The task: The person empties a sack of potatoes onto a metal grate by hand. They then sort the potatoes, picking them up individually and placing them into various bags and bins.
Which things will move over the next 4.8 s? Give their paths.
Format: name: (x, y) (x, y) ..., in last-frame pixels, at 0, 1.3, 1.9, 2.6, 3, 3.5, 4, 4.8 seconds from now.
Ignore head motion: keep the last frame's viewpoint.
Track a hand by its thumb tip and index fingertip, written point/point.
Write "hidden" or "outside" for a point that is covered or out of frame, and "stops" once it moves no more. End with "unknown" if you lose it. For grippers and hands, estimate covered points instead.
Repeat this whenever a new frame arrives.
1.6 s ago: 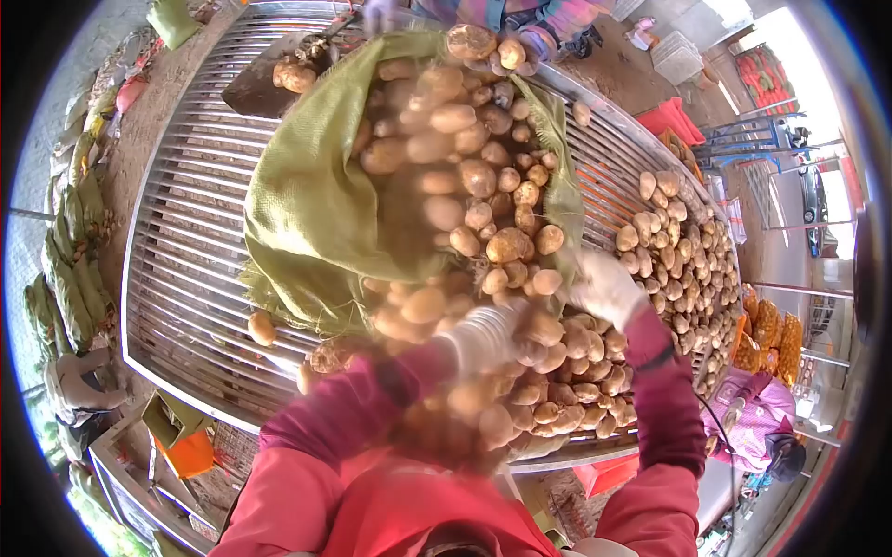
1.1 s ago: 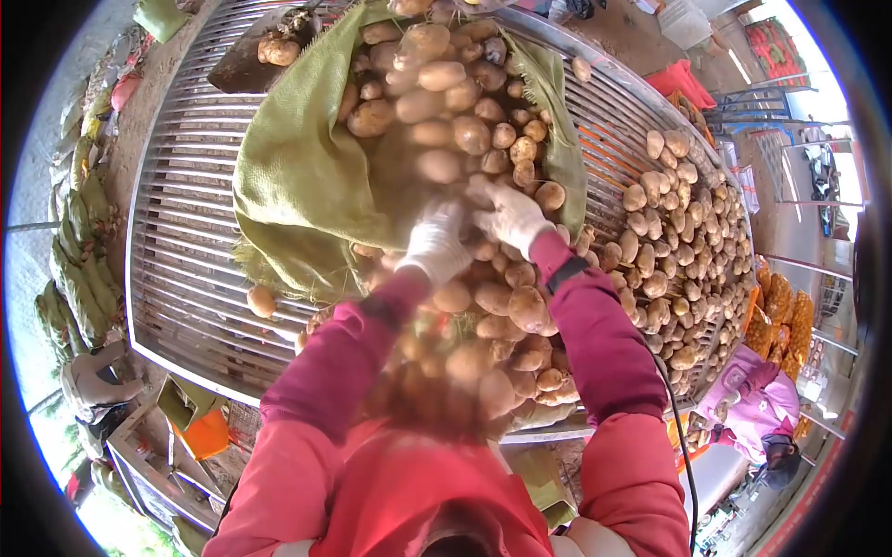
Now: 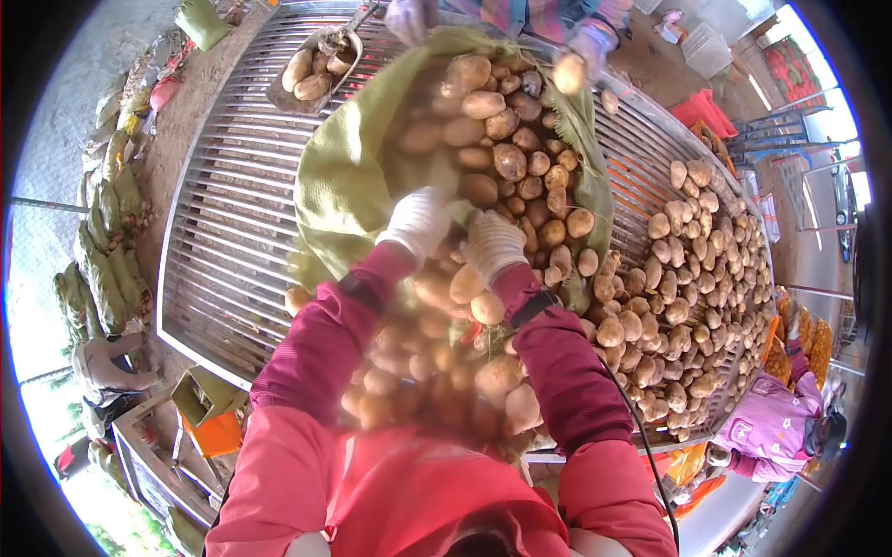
large green woven potato sack: (425, 167) (481, 133) (472, 147) (466, 157) (464, 161) (473, 152) (473, 165) (470, 156)
left hand: (443, 206)/(449, 197) (521, 148)/(544, 126) (477, 294)/(476, 280) (478, 294)/(484, 272) (482, 297)/(481, 275) (489, 291)/(485, 269) (480, 297)/(487, 269) (416, 214)/(409, 208)
right hand: (465, 240)/(478, 222) (489, 188)/(494, 174) (566, 332)/(568, 311) (612, 276)/(613, 260) (550, 176)/(566, 149) (577, 305)/(583, 292) (594, 246)/(589, 237) (561, 231)/(573, 214)

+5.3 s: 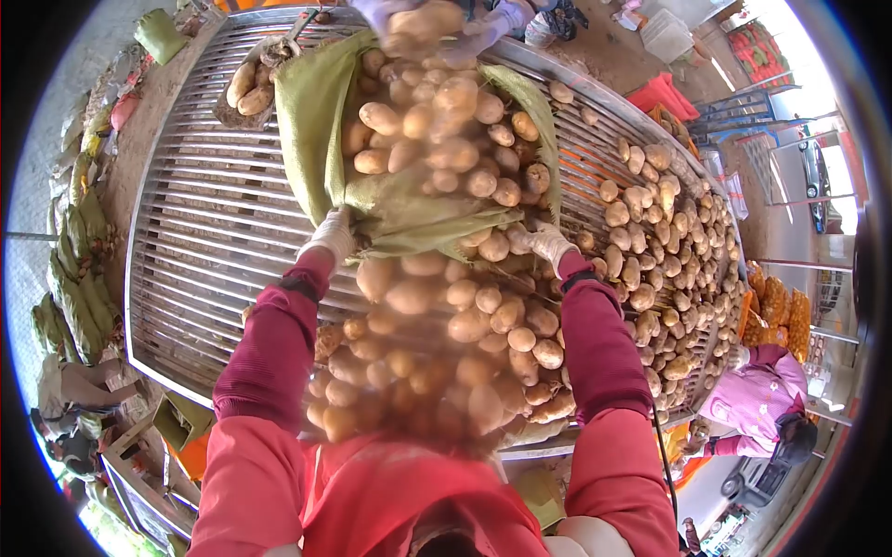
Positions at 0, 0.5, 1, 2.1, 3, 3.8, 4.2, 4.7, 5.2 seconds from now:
large green woven potato sack: (411, 156) (407, 163) (405, 156) (395, 148) (404, 149) (460, 205) (484, 220) (505, 245) (442, 209)
left hand: (355, 215)/(357, 211) (365, 243)/(358, 219) (362, 236)/(357, 219) (368, 158)/(370, 144) (412, 139)/(401, 140) (461, 314)/(465, 286) (483, 325)/(488, 297) (527, 375)/(546, 336) (385, 294)/(391, 267)
right hand: (506, 234)/(517, 224) (439, 325)/(429, 305) (480, 217)/(488, 213) (442, 243)/(449, 205) (424, 214)/(432, 195) (459, 346)/(478, 320) (495, 377)/(508, 346) (527, 375)/(545, 342) (509, 312)/(518, 290)

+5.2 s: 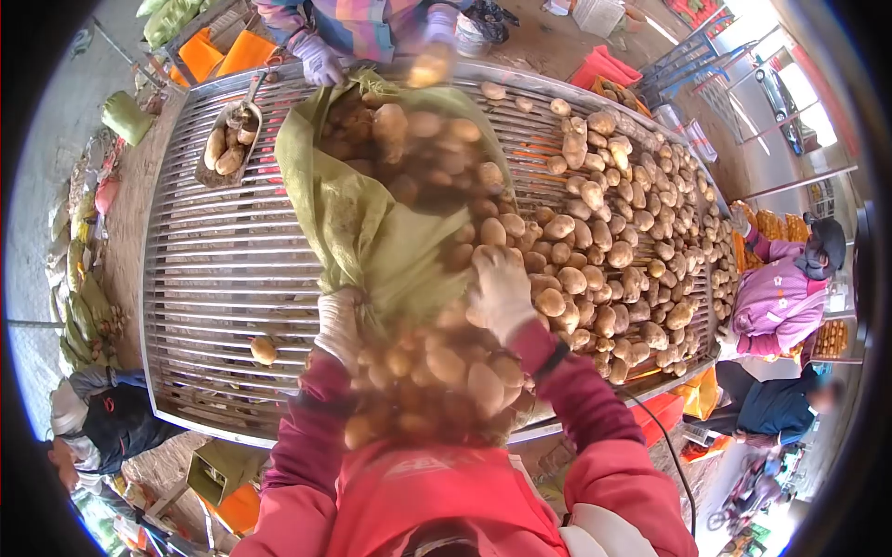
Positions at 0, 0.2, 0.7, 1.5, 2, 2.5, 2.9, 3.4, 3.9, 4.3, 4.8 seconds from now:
large green woven potato sack: (393, 209) (393, 200) (360, 198) (361, 191) (353, 193) (366, 193) (371, 197) (368, 191) (366, 188) stops
left hand: (361, 290)/(364, 268) (374, 294)/(385, 263) (299, 277)/(289, 236) (344, 322)/(341, 319) (334, 311)/(334, 309) (342, 323)/(337, 322) (341, 308)/(339, 315) (345, 315)/(337, 318) stops
right hand: (474, 283)/(477, 263) (448, 263)/(448, 243) (543, 257)/(548, 239) (444, 229)/(460, 195) (438, 228)/(452, 196) (430, 233)/(450, 197) (487, 268)/(494, 260) (481, 150)/(493, 132) (465, 135)/(477, 130) (526, 167)/(519, 180) (485, 229)/(485, 231)

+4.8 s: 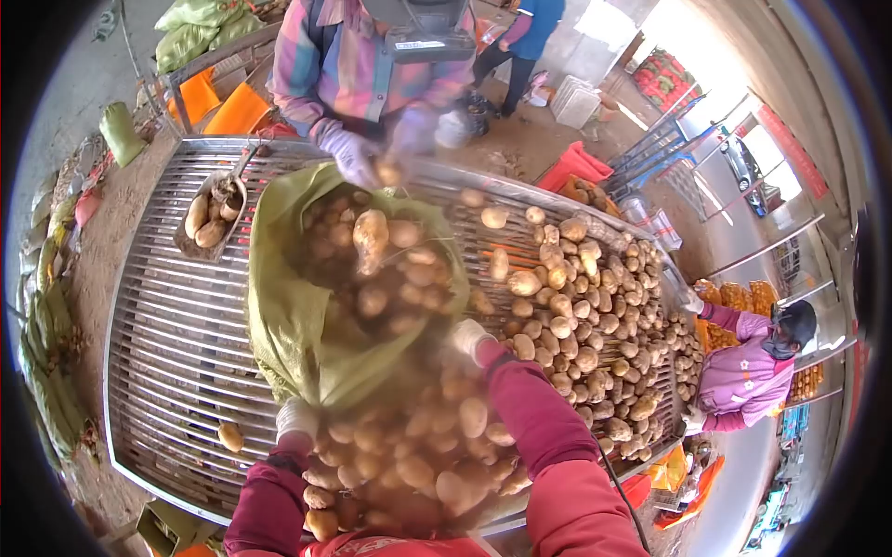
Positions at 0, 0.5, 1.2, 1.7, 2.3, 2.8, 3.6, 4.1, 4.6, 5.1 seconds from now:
large green woven potato sack: (348, 285) (344, 289) (369, 300) (408, 268) (394, 231) stops
small green bag with red string: hidden hidden hidden hidden hidden (186, 477) (186, 477) (186, 477) (186, 477) (196, 451)
left hand: (319, 414)/(308, 414) (318, 421)/(312, 418) (410, 511)/(407, 490) (213, 534)/(201, 521) (215, 500)/(215, 500) (218, 494)/(217, 490) (210, 501)/(208, 495) (235, 540)/(210, 526) (211, 513)/(211, 513) (201, 468)/(206, 476)
right hand: (456, 339)/(455, 340) (431, 292)/(426, 283) (401, 454)/(391, 451) (423, 447)/(424, 409) (308, 507)/(301, 475) (302, 493)/(301, 471) (307, 484)/(301, 462) (297, 479)/(297, 465) (135, 393)/(128, 376) (134, 397)/(128, 375)

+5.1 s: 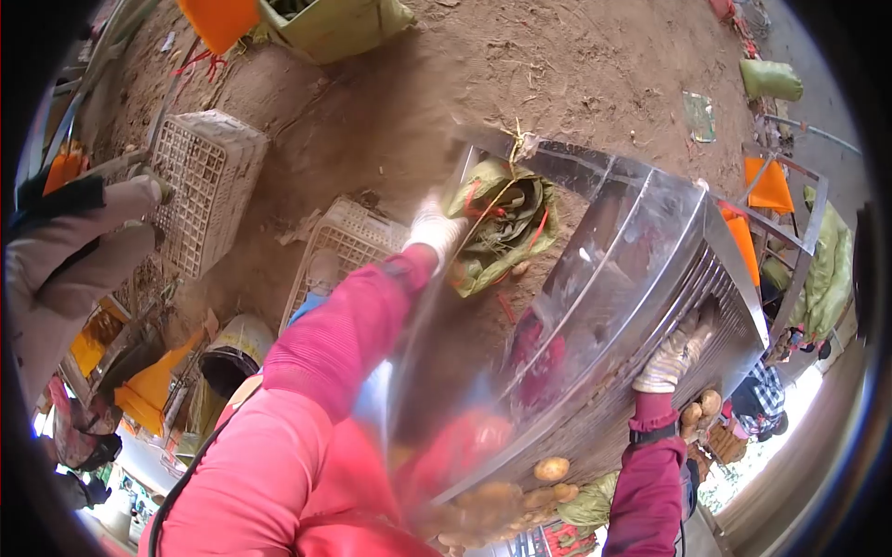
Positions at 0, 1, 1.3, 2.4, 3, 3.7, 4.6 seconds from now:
small green bag with red string: (502, 223) (549, 246) (574, 251) (545, 213) (485, 214) (486, 213) hidden
left hand: (467, 220)/(435, 188) (541, 286)/(533, 248) (595, 276)/(598, 251) (575, 233)/(579, 217) (434, 205)/(434, 201) (446, 186)/(439, 165) (597, 405)/(610, 395)
right hand: (691, 312)/(711, 299) (692, 311)/(710, 296) (691, 311)/(710, 295) (689, 310)/(709, 295) (690, 310)/(712, 295) (688, 309)/(712, 296) (674, 360)/(703, 335)

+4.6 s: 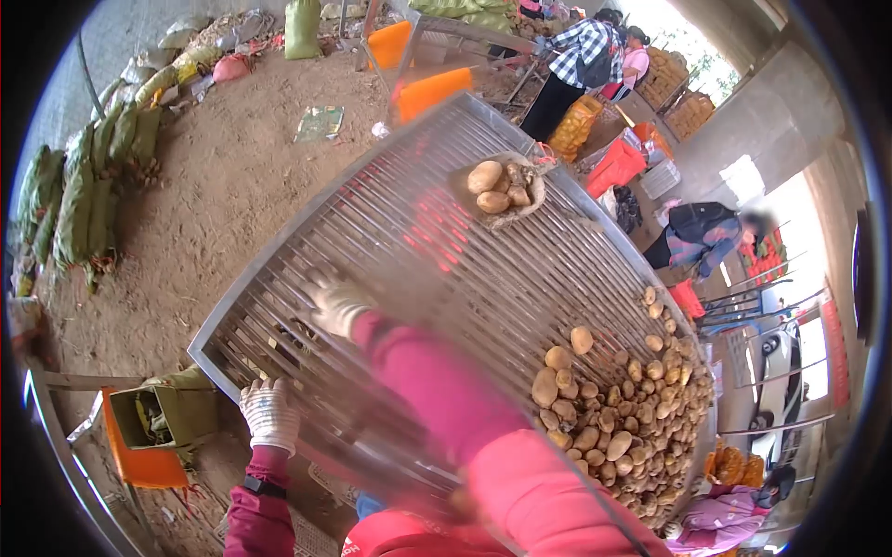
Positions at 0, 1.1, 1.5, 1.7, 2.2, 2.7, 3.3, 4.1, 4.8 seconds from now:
metal scoop with potatoes: (502, 188) (505, 182) (536, 192) (567, 227) (634, 273) (650, 274) (650, 274) hidden hidden
left hand: (288, 394)/(284, 386) (285, 397)/(278, 383) (282, 396)/(281, 388) (281, 394)/(280, 385) (279, 394)/(276, 380) (280, 391)/(279, 386) (277, 387)/(277, 378) (408, 416)/(405, 378) (588, 485)/(616, 465)
right hand: (312, 312)/(307, 279) (543, 210)/(546, 201) (540, 239)/(543, 236) (563, 270)/(566, 270) (616, 298)/(631, 298) (579, 322)/(592, 296) (577, 478)/(590, 469) (574, 486)/(593, 470) (606, 507)/(632, 501)

